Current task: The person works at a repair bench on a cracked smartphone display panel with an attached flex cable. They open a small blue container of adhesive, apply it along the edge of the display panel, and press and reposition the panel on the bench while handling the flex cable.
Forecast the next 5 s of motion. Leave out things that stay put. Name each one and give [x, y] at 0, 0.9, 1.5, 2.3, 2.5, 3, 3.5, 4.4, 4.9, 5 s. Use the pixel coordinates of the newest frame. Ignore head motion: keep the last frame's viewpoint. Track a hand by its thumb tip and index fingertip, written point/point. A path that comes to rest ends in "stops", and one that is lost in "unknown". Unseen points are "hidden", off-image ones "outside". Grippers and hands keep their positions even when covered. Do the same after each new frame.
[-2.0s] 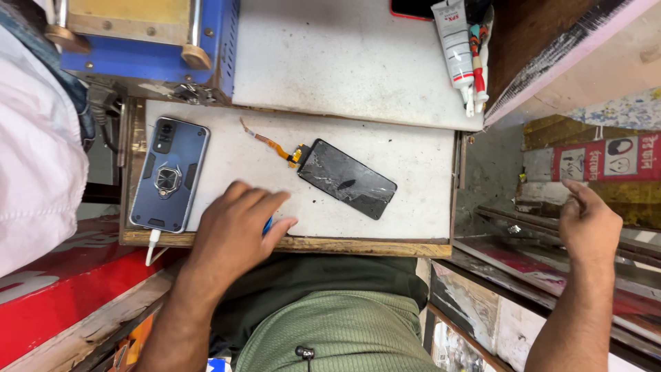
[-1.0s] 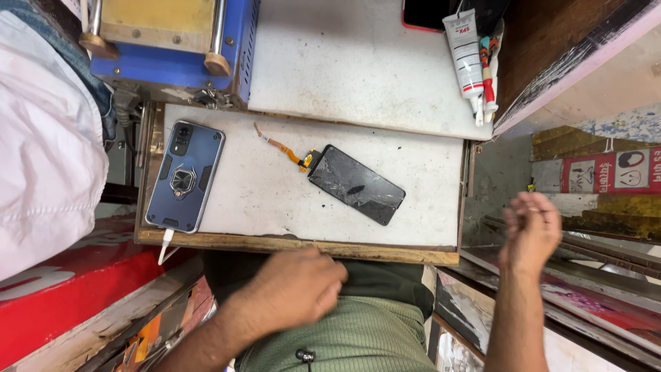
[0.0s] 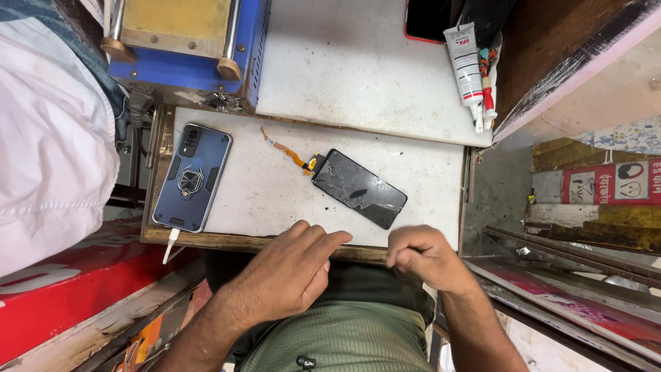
small round blue container with yellow label: hidden [284, 195] [289, 177] [295, 165] [295, 167] [299, 179] [294, 201] [307, 218] hidden hidden
left hand: [328, 269]/[342, 235] [297, 200]/[297, 184] [303, 188]/[299, 162] [312, 179]/[317, 155] [321, 199]/[319, 161] [319, 199]/[313, 185] [312, 209]/[307, 197] [324, 224]/[318, 210] [370, 248]/[364, 230] [373, 248]/[367, 230]
right hand: [391, 256]/[388, 264] [352, 190]/[368, 190] [344, 149]/[366, 158] [341, 143]/[361, 153] [348, 146]/[366, 161] [354, 160]/[367, 168] stops

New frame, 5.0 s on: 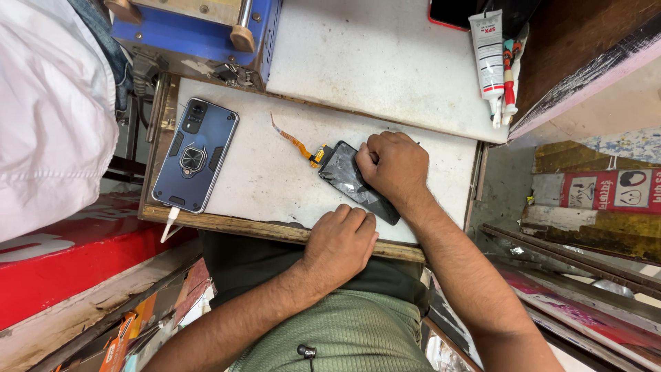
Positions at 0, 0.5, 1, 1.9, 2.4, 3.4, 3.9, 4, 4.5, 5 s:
cracked phone display panel with orange flex cable: [357, 183] [374, 185] [358, 177] [351, 172] [358, 179] [367, 190] stops
small round blue container with yellow label: hidden hidden [302, 199] [275, 183] [277, 174] hidden hidden hidden hidden hidden
left hand: [375, 238]/[370, 219] [341, 220]/[337, 201] [318, 214]/[323, 191] [292, 195]/[299, 176] [283, 187]/[298, 174] [339, 205]/[357, 153] [341, 205]/[359, 152] stops
right hand: [364, 146]/[374, 157] [382, 216]/[388, 157] [371, 231]/[378, 174] [365, 225]/[373, 170] [391, 207]/[386, 160] [419, 216]/[429, 223] [443, 223]/[453, 237] [443, 222]/[454, 237] [409, 242]/[411, 251] [421, 218]/[426, 199]

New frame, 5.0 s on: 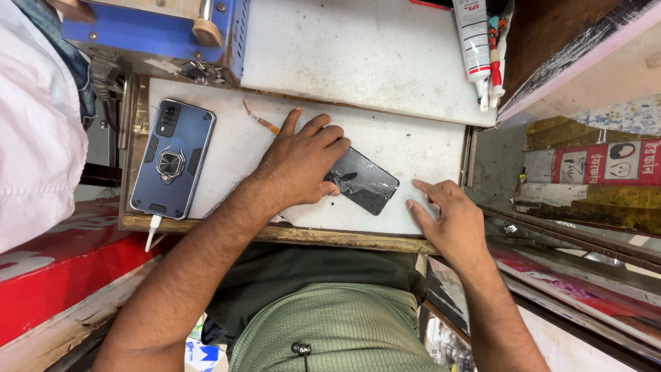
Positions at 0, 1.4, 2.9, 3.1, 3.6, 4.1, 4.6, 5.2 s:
cracked phone display panel with orange flex cable: [358, 177] [343, 171] [358, 173] [361, 176] [363, 171] [351, 164] [349, 162] [350, 157]
small round blue container with yellow label: hidden [307, 186] [255, 204] [255, 204] [284, 186] [291, 189] [296, 207] [240, 204]
left hand: [334, 196]/[344, 141] [313, 200]/[312, 175] [352, 200]/[361, 157] [353, 201]/[363, 157] [359, 198]/[366, 155] [305, 213]/[293, 177] [306, 219]/[299, 197] [256, 213]/[239, 181]
right hand: [412, 205]/[416, 186] [347, 204]/[376, 159] [408, 198]/[401, 199] [403, 221]/[398, 224] [349, 304]/[347, 311] [360, 200]/[384, 151] [357, 192]/[388, 146] [359, 191]/[390, 145]

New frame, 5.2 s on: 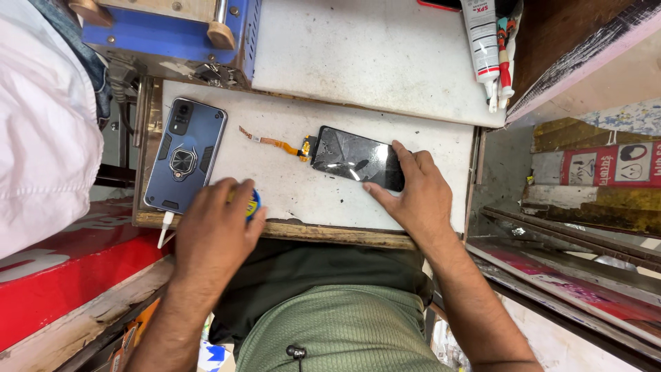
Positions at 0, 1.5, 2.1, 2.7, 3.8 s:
cracked phone display panel with orange flex cable: [357, 158] [363, 155] [358, 156] [360, 157] [370, 162]
small round blue container with yellow label: [249, 204] hidden hidden [243, 280] hidden
left hand: [264, 213]/[247, 181] [329, 194]/[326, 153] [299, 230]/[294, 201] [245, 290]/[244, 260] [271, 176]/[278, 163]
right hand: [366, 192]/[397, 146] [375, 209]/[389, 188] [369, 186]/[393, 140] [370, 188]/[396, 142] [388, 194]/[395, 183]

